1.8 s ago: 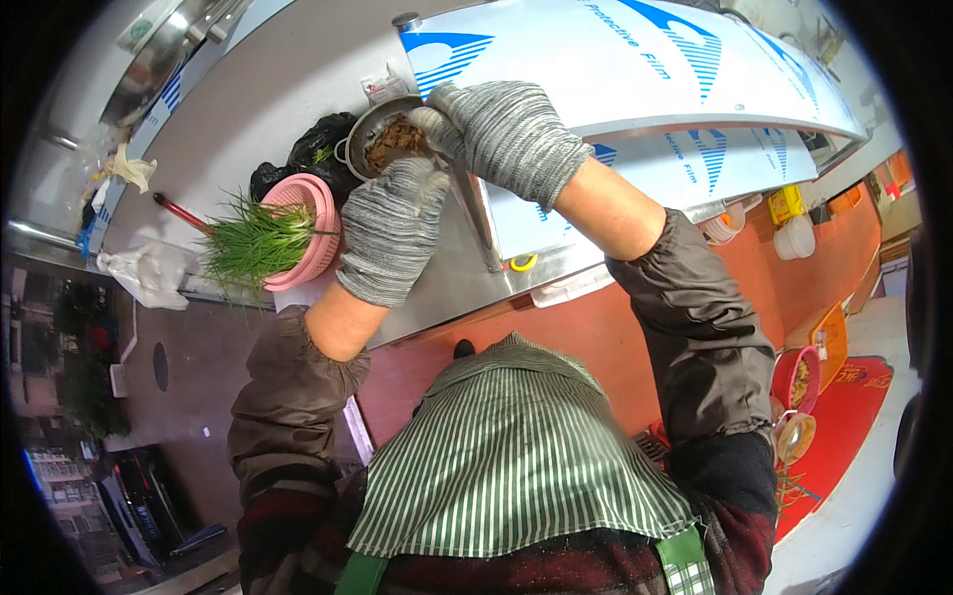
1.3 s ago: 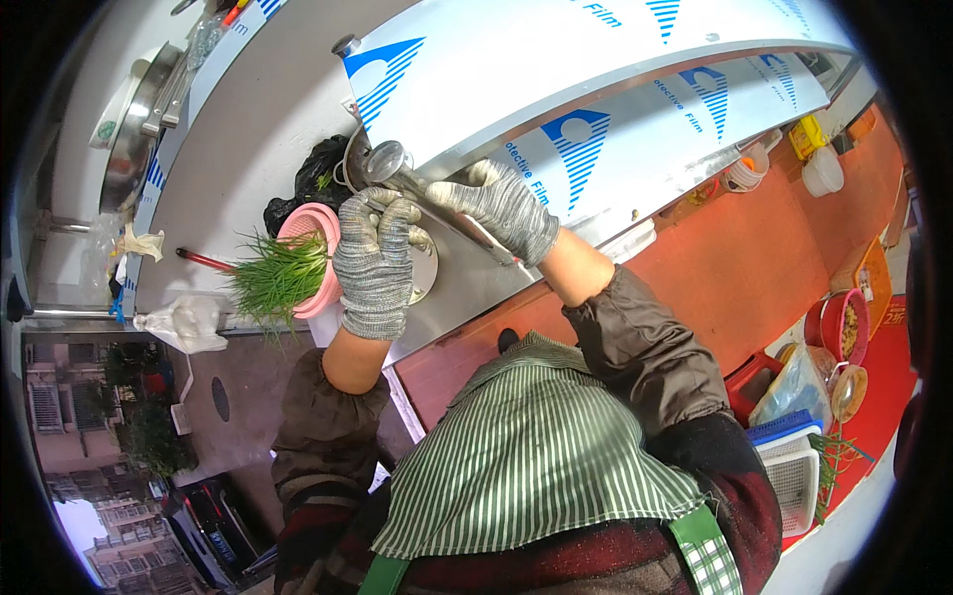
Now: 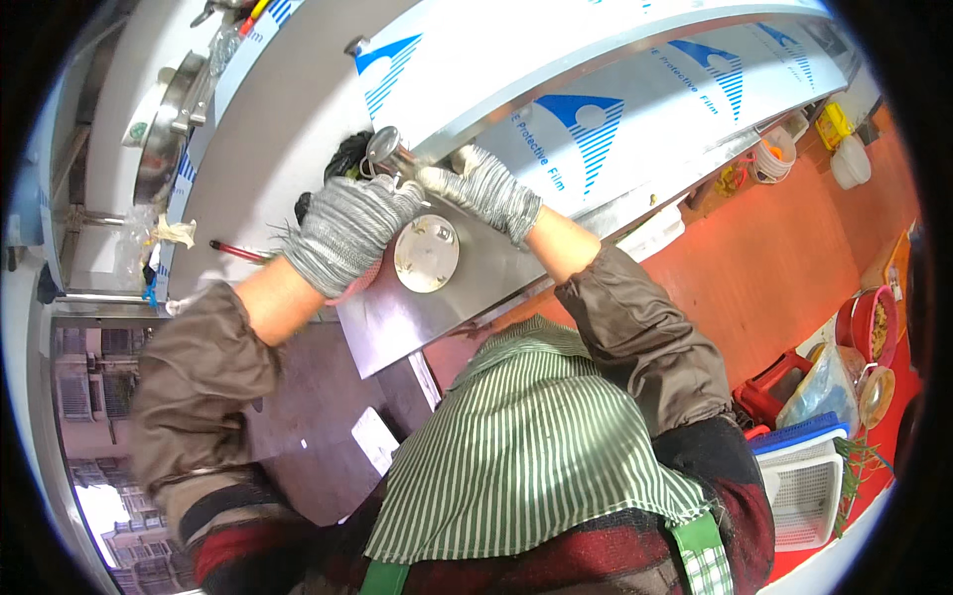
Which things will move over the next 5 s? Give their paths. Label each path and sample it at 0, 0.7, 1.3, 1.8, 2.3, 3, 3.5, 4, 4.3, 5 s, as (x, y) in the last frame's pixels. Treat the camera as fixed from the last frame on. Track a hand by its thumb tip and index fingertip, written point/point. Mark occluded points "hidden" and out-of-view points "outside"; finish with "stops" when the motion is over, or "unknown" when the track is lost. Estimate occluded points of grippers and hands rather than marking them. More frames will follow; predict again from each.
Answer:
small silver hex key: (396, 181) (402, 180) (408, 179) (407, 182) (409, 181) (415, 178) (411, 180) (408, 179) (416, 179) (423, 180)
left hand: (394, 207)/(407, 192) (431, 223)/(432, 201) (414, 195)/(427, 183) (415, 201)/(428, 195) (417, 194)/(434, 191) (421, 187)/(434, 181) (422, 190)/(430, 194) (418, 190)/(430, 185) (423, 189)/(433, 184) (424, 187)/(439, 194)
right hand: (416, 177)/(417, 147) (441, 223)/(454, 206) (430, 193)/(425, 208) (432, 192)/(427, 216) (437, 193)/(422, 208) (465, 175)/(466, 183) (449, 174)/(457, 181) (441, 174)/(458, 179) (443, 173)/(460, 177) (448, 173)/(467, 183)

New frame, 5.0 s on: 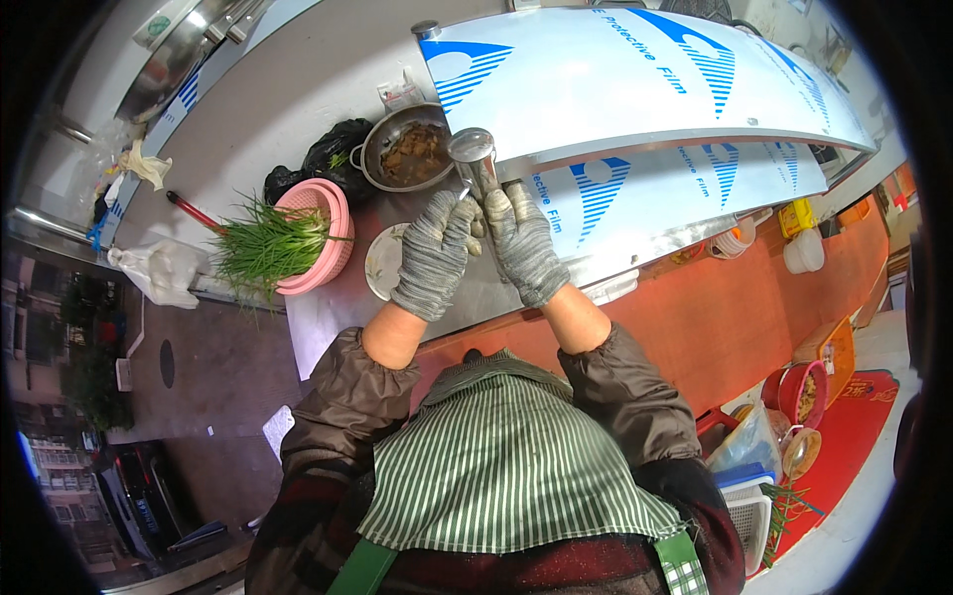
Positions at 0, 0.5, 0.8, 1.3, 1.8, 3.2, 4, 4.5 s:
small silver hex key: (465, 192) (467, 187) (467, 185) (463, 190) (464, 189) hidden hidden (474, 340)
left hand: (467, 200)/(476, 211) (467, 200)/(478, 203) (466, 198)/(462, 197) (466, 206)/(458, 201) (461, 208)/(458, 199) (439, 192)/(427, 180) (382, 227)/(401, 207) (469, 349)/(467, 339)
right hand: (486, 192)/(494, 207) (489, 192)/(491, 205) (487, 192)/(493, 197) (487, 193)/(491, 197) (486, 194)/(489, 191) (480, 191)/(487, 191) (484, 151)/(483, 128) (495, 166)/(488, 145)

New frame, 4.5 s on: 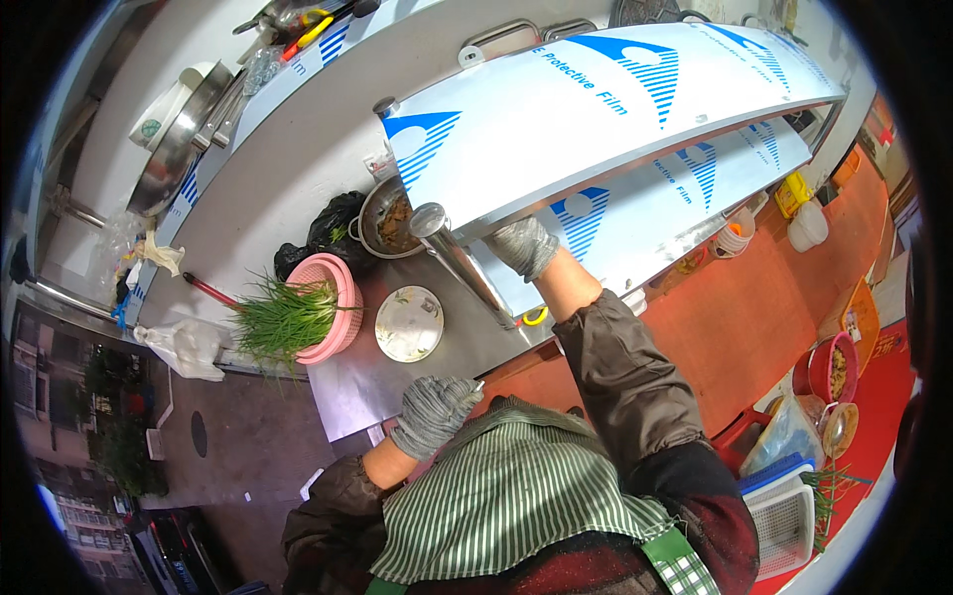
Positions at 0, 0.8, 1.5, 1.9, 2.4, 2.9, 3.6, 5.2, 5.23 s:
small silver hex key: (476, 388) (490, 400) (498, 408) hidden hidden hidden hidden (434, 381) (434, 381)
left hand: (473, 397)/(470, 388) (522, 377)/(529, 405) (464, 385)/(452, 381) (469, 383)/(462, 383) (476, 387)/(469, 387) (472, 382)/(463, 382) (469, 382)/(456, 376) (391, 166)/(397, 159) (388, 186)/(398, 183)
right hand: (470, 224)/(460, 206) (537, 383)/(530, 379) (506, 405)/(509, 404) (490, 430)/(484, 430) (476, 437)/(465, 442) (477, 424)/(465, 430) (477, 449)/(464, 453) (436, 376)/(440, 376) (433, 368)/(437, 366)

